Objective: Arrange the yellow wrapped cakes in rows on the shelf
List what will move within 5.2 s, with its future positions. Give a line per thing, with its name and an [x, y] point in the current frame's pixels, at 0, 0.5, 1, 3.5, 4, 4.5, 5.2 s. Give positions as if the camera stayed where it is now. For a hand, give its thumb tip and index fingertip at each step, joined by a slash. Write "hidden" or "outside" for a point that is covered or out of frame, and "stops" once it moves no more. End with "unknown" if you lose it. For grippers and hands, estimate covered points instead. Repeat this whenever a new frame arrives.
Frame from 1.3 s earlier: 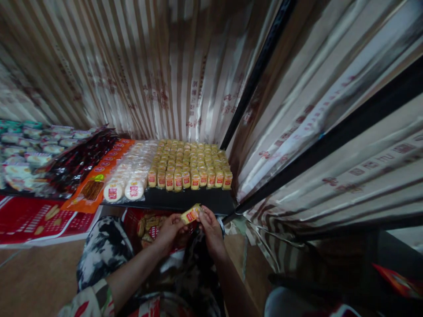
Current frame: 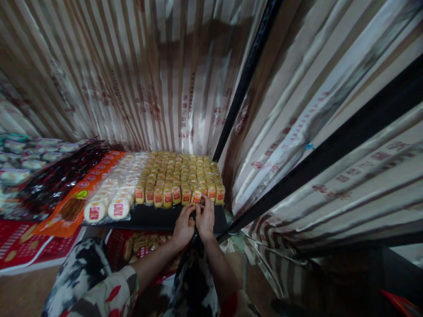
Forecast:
yellow wrapped cake: hidden hidden hidden hidden [151, 249] [166, 245] [187, 234]
left hand: [191, 221]/[198, 209] [191, 220]/[197, 207] [191, 218]/[195, 204] [159, 253]/[161, 250] [153, 264]/[152, 261] [155, 267]/[162, 244] [180, 232]/[182, 232]
right hand: [200, 205]/[201, 195] [201, 205]/[199, 194] [201, 207]/[198, 196] [159, 247]/[158, 250] [157, 245]/[157, 247] [173, 234]/[176, 239] [199, 232]/[198, 238]

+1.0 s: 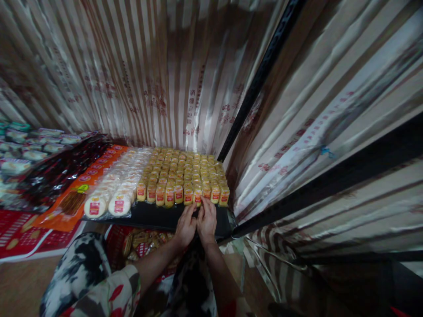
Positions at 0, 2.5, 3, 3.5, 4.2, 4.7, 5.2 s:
yellow wrapped cake: hidden hidden [154, 246] [170, 242] [190, 233] [201, 226] [204, 220]
left hand: [193, 219]/[198, 205] [158, 251]/[160, 249] [152, 263]/[151, 260] [154, 268]/[162, 245] [182, 234]/[184, 234] [191, 235]/[192, 230] [207, 222]/[209, 215]
right hand: [203, 209]/[201, 197] [158, 245]/[158, 248] [157, 244]/[157, 247] [174, 235]/[177, 240] [201, 235]/[200, 241] [207, 234]/[208, 225] [215, 232]/[217, 216]

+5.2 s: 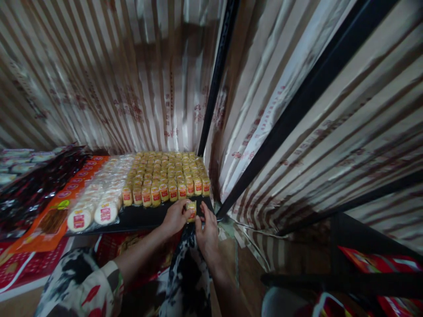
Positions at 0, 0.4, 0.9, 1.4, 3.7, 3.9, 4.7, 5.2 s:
yellow wrapped cake: [191, 210] [199, 192] [207, 188] stops
yellow wrapped cake: hidden hidden hidden hidden hidden hidden [154, 245] [182, 209]
left hand: [191, 210]/[193, 204] [199, 194]/[200, 188] [206, 191]/[207, 184] [206, 190]/[207, 184] unknown
right hand: [199, 217]/[200, 203] [201, 217]/[202, 204] [202, 211]/[206, 196] [201, 207]/[205, 193] unknown

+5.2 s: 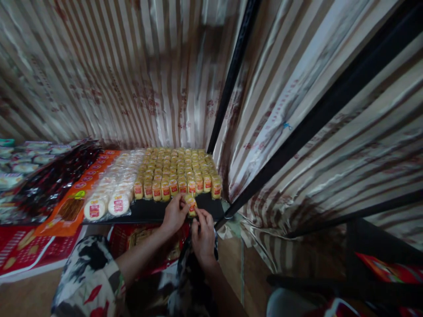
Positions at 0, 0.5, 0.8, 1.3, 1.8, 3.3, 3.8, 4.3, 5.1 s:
yellow wrapped cake: [190, 205] [207, 191] [208, 189] stops
left hand: [188, 205]/[188, 198] [204, 193]/[207, 186] [205, 189]/[207, 183] [207, 197]/[209, 189] [206, 202]/[210, 194] unknown
right hand: [197, 221]/[195, 208] [209, 209]/[208, 196] [209, 206]/[208, 192] [207, 201]/[208, 192] [207, 202]/[207, 193] [156, 235]/[157, 235] [159, 238]/[155, 236] [165, 235]/[159, 226] [166, 241]/[164, 232]

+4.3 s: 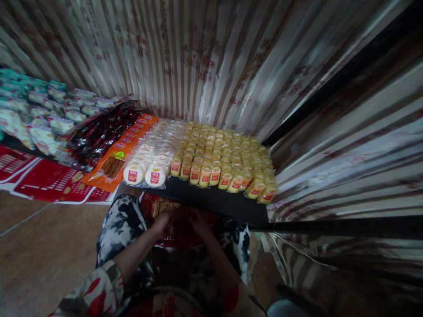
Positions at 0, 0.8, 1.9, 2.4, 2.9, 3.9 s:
yellow wrapped cake: hidden [192, 223] [246, 194] [248, 191] [249, 186] [248, 186]
left hand: [179, 211]/[179, 211] [195, 223]/[191, 220] [252, 198]/[251, 187] [240, 195]/[246, 187] [243, 199]/[252, 193] [235, 199]/[245, 189]
right hand: [191, 218]/[187, 207] [200, 232]/[197, 220] [247, 208]/[252, 200] [251, 199]/[254, 197] [250, 197]/[245, 192] [249, 202]/[249, 187]

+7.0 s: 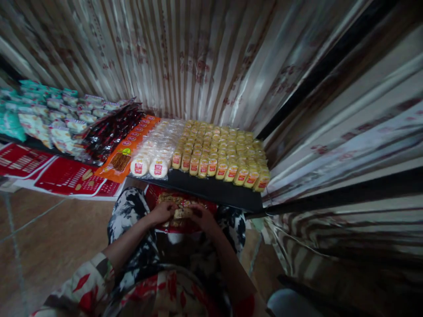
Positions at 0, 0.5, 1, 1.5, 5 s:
yellow wrapped cake: [183, 213] [201, 208] [213, 206] [224, 197] [265, 186]
left hand: [174, 212]/[178, 211] [199, 214]/[200, 207] [217, 202]/[211, 206] [229, 198]/[229, 190] [166, 206]/[166, 207]
right hand: [189, 216]/[187, 210] [214, 207]/[208, 205] [225, 210]/[218, 211] [245, 215]/[243, 207] unknown

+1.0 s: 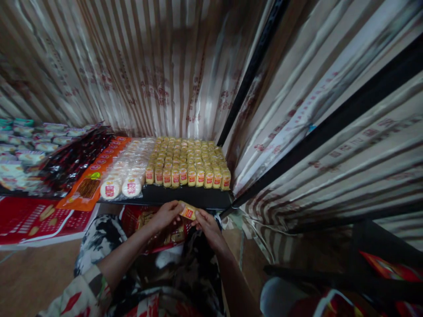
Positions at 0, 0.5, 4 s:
yellow wrapped cake: [188, 211] [197, 201] [228, 184]
left hand: [186, 205]/[184, 212] [198, 200]/[198, 193] [144, 224]/[145, 226]
right hand: [195, 211]/[191, 215] [213, 212]/[212, 205] unknown

